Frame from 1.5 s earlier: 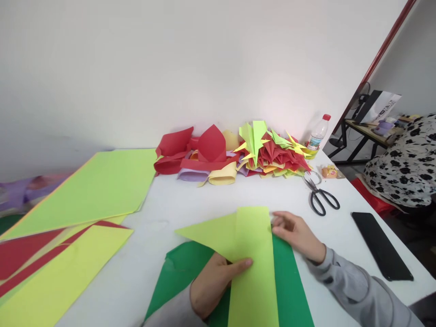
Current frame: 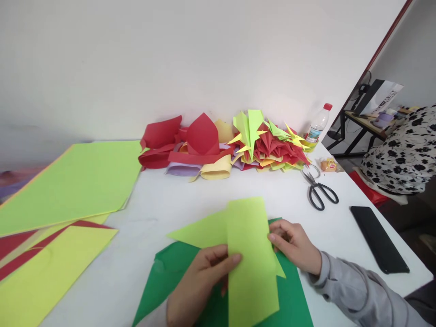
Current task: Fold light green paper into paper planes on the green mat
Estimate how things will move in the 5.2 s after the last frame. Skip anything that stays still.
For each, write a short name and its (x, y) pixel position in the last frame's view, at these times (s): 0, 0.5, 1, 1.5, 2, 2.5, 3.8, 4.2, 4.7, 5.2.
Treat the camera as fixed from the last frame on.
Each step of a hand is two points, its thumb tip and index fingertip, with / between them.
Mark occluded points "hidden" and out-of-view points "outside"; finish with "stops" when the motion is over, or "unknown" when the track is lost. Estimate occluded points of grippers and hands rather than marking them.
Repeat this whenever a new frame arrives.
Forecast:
light green paper triangle: (211, 233) (236, 232) (241, 235) (245, 232) (240, 230) (239, 230) (240, 228) (246, 231) (247, 240) (245, 242)
light green paper rectangle: (251, 260) (195, 262) (82, 266) stops
right hand: (267, 237)/(265, 236) (259, 265)/(257, 239) (279, 222)/(274, 217) (274, 228)/(272, 230) (264, 246)/(265, 234) (265, 244)/(264, 229) (278, 227)/(274, 213) (265, 235)/(267, 241) (271, 237)/(266, 237) (274, 225)/(274, 238)

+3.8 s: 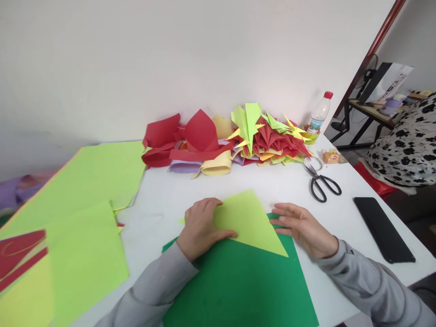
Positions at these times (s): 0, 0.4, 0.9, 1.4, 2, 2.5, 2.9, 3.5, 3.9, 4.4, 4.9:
light green paper triangle: (242, 221) (246, 223) (247, 232) (245, 234) (245, 235) (244, 233) (244, 231) (250, 214) (233, 226) (225, 224) (220, 225)
left hand: (235, 232)/(223, 206) (240, 235)/(229, 203) (235, 225)/(229, 199) (229, 216)/(227, 213) (230, 216)/(227, 215) (229, 215)/(226, 213) (229, 215)/(224, 213) (256, 252)/(253, 257) (257, 233)/(259, 238) (256, 229)/(258, 236) (255, 228)/(258, 236)
right hand: (278, 219)/(274, 206) (265, 227)/(268, 233) (270, 228)/(267, 229) (274, 217)/(275, 230) (273, 218)/(275, 229) (276, 212)/(273, 228) (277, 211)/(272, 227) (277, 212)/(273, 214) (264, 229)/(272, 237) (264, 228)/(269, 236) (267, 222)/(272, 235)

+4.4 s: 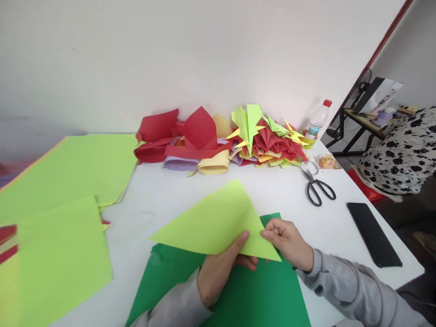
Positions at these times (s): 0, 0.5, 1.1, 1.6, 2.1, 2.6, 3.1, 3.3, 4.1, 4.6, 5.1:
black-handled scissors: (315, 183) (315, 183) (315, 183) (311, 183) (277, 236) (272, 236) (271, 237) stops
light green paper triangle: (221, 225) (218, 226) (224, 228) (213, 224) (202, 221) (200, 224) (201, 226) (201, 226) (203, 226) (202, 225) (199, 224)
left hand: (253, 231)/(254, 238) (253, 229)/(254, 238) (257, 235)/(256, 252) (248, 227)/(247, 233) (232, 220)/(238, 224) (233, 220)/(239, 223) (235, 220)/(240, 224) (234, 220)/(240, 225) (234, 223)/(240, 224) (233, 223)/(240, 225) (232, 220)/(236, 221)
right hand: (261, 230)/(265, 238) (264, 224)/(268, 237) (298, 193)/(296, 199) (312, 191)/(319, 183) (278, 237)/(266, 227) (271, 239)/(262, 234) stops

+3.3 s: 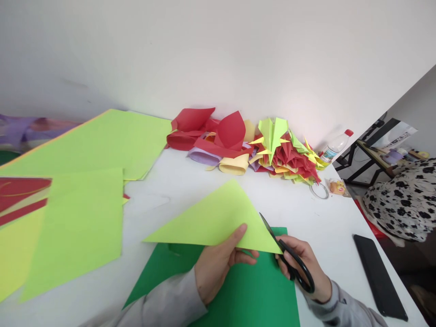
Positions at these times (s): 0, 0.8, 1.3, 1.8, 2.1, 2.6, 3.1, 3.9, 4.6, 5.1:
left hand: (253, 225)/(253, 231) (246, 229)/(252, 231) (246, 228)/(253, 232) (247, 225)/(249, 227) stops
right hand: (281, 254)/(269, 244) (281, 254)/(269, 245) (280, 254)/(269, 244) (282, 254)/(270, 243) (285, 260)/(271, 245) (284, 262)/(271, 249) (280, 260)/(271, 251) stops

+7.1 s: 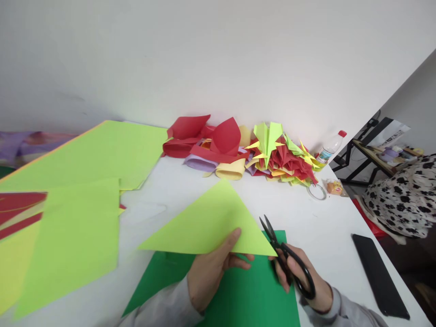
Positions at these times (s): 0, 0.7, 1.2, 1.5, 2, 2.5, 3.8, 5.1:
light green paper triangle: (213, 226) (215, 228) (214, 228) (215, 228) (214, 228) (213, 228) (214, 229) (226, 236)
left hand: (248, 229)/(246, 232) (249, 230)/(248, 235) (249, 231)/(247, 234) (248, 231)/(246, 233) (247, 232)/(245, 232) (247, 231)/(245, 232) (246, 231)/(244, 232) (261, 246)/(258, 253)
right hand: (286, 257)/(272, 263) (276, 260)/(270, 269) (276, 258)/(268, 269) (276, 259)/(268, 269) (274, 259)/(267, 270) (274, 259)/(267, 270) (274, 258)/(269, 269) (269, 276)/(274, 261)

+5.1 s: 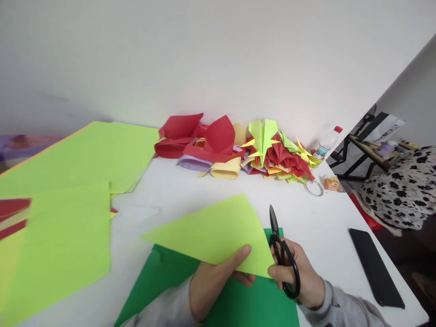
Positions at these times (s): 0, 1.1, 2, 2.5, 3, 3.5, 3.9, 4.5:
black-handled scissors: (281, 252) (285, 261) (283, 261) (282, 260) (282, 260) (281, 259) (282, 259) (282, 254)
light green paper triangle: (221, 236) (217, 227) (209, 229) stops
left hand: (256, 245)/(254, 252) (244, 234)/(238, 230) (238, 233)/(238, 241) (240, 235)/(238, 242) (240, 235)/(238, 241) (240, 234)/(238, 237) stops
right hand: (266, 274)/(271, 259) (275, 265)/(276, 268) (273, 260)/(274, 268) (275, 263)/(274, 268) (276, 262)/(274, 269) (273, 260)/(275, 271) (272, 260)/(276, 271) (277, 250)/(275, 260)

